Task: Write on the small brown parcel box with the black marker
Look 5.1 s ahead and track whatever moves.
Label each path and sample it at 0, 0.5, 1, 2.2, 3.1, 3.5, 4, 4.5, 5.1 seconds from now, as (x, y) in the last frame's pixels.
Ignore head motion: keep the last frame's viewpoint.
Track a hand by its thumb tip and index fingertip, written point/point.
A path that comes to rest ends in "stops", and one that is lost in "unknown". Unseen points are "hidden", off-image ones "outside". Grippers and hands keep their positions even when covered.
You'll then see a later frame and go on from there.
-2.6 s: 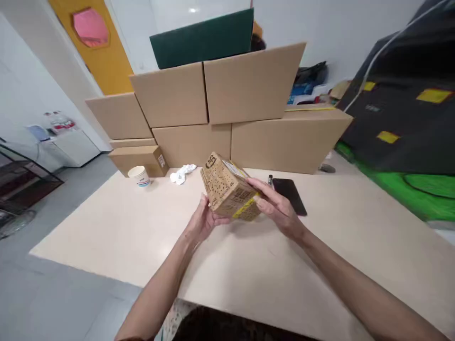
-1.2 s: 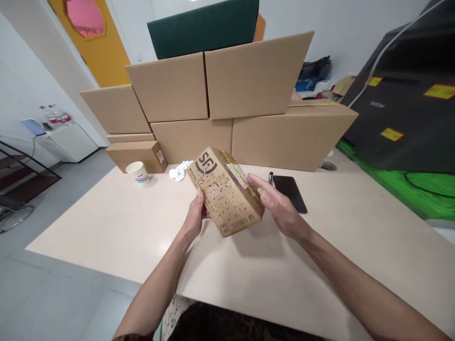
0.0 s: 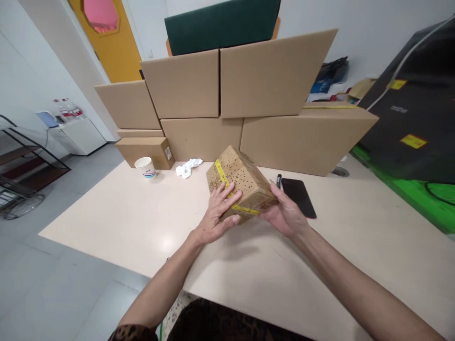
small brown parcel box with yellow tape: (240, 185) (242, 184) (244, 183) (227, 182) (229, 182) (231, 182) (233, 184) stops
black marker: (279, 182) (279, 182) (279, 182) (279, 182) (271, 182) (295, 173) (327, 212) (304, 214) (294, 222)
left hand: (238, 216)/(240, 191) (239, 216)/(247, 200) (220, 192)/(216, 177) (200, 183)/(212, 180) (199, 182)/(216, 181) (201, 181)/(218, 180) (208, 184)/(216, 183) unknown
right hand: (266, 182)/(252, 178) (271, 178)/(265, 178) (262, 186)/(258, 178) (276, 177)/(267, 175) (275, 183)/(270, 185) (296, 161)/(299, 153) (293, 193)/(297, 190) (271, 194)/(279, 196) (265, 202)/(269, 202)

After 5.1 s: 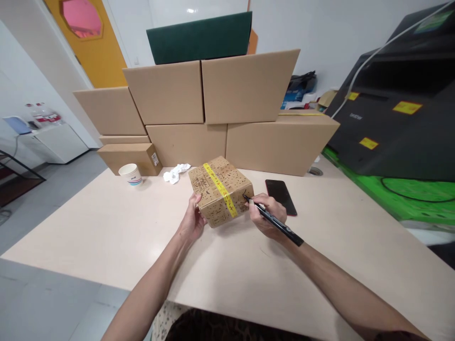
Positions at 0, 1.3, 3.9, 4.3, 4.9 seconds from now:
black marker: (274, 221) (264, 224) (260, 206) (248, 213) (248, 213)
right hand: (249, 204)/(253, 204) (244, 208)/(241, 207) (259, 201)/(250, 197) (263, 196)/(258, 189) (267, 194)/(289, 185)

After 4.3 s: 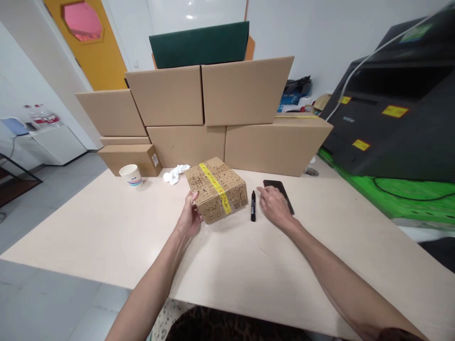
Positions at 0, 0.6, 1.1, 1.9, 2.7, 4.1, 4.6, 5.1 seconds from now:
small brown parcel box with yellow tape: (217, 189) (216, 190) (216, 189) (221, 175) (224, 197) (224, 196) (232, 189) (236, 194)
left hand: (200, 191)/(201, 188) (206, 193)/(190, 189) (206, 193)/(193, 189) (213, 210)/(186, 176) (187, 184)/(196, 185) (192, 192)/(195, 177) (197, 195)/(201, 180) (205, 201)/(214, 184)
right hand: (261, 196)/(256, 190) (265, 194)/(286, 185) (270, 195)/(280, 191) (234, 195)/(232, 182) (237, 205)/(236, 184) (241, 198)/(237, 179) (251, 180)/(241, 182) unknown

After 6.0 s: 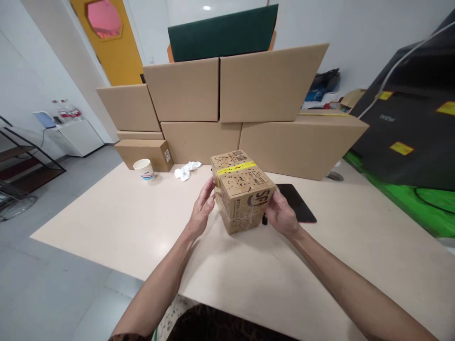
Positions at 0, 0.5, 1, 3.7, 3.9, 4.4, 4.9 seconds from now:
small brown parcel box with yellow tape: (242, 190) (234, 186) (211, 192) (241, 190) (228, 193) (217, 193) (234, 186)
left hand: (210, 198)/(213, 178) (208, 204)/(212, 176) (182, 180)/(183, 173) (195, 184)/(197, 178) (176, 184)/(186, 175) (185, 189)/(194, 177) (234, 217)/(217, 184)
right hand: (272, 188)/(256, 176) (252, 216)/(251, 178) (233, 228)/(220, 211) (278, 180)/(271, 173) (268, 188)/(260, 180) (237, 214)/(228, 206) (245, 208)/(230, 209)

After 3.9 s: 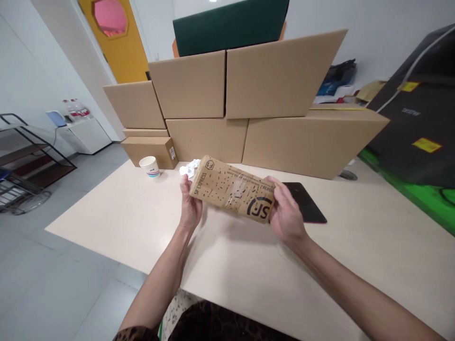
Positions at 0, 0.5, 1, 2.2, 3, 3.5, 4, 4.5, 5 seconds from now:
small brown parcel box with yellow tape: (233, 190) (222, 190) (241, 183) (247, 179) (247, 179) (237, 180) (232, 180) stops
black marker: (273, 212) (273, 212) (273, 212) (275, 205) (321, 175) (288, 233) (278, 233) stops
black smartphone with red case: (306, 203) (306, 203) (306, 203) (306, 203) (306, 203) (306, 203) (300, 196) (297, 198) (299, 193)
left hand: (181, 181)/(191, 172) (190, 186)/(199, 174) (239, 215)/(222, 182) (221, 201)/(229, 166) (223, 201)/(231, 167) (220, 190)/(227, 159) (222, 180)/(225, 162) (261, 225)/(267, 208) (279, 226)/(273, 206)
right hand: (275, 186)/(266, 178) (243, 212)/(233, 203) (250, 206)/(235, 207) (276, 213)/(263, 211) (296, 170)/(299, 174) (290, 234)/(272, 230) (286, 206)/(296, 191) (286, 204)/(309, 188) (301, 193)/(303, 187)

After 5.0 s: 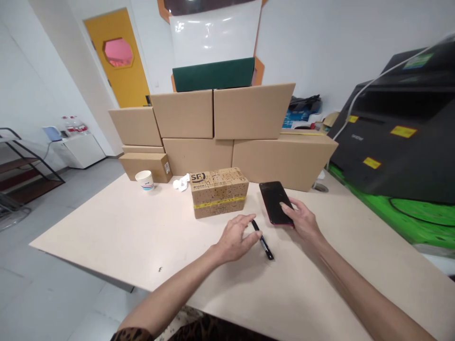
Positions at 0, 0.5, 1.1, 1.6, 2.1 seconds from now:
black smartphone with red case: (277, 203) (249, 195) (245, 194) (245, 193) (275, 197)
left hand: (262, 233)/(257, 215) (252, 221)/(244, 197) (246, 217)/(238, 194) (246, 218)/(238, 194) (211, 200)/(203, 187)
right hand: (279, 203)/(283, 199) (255, 202)/(258, 186) (251, 203)/(254, 186) (251, 204)/(255, 186) (276, 198)/(283, 200)

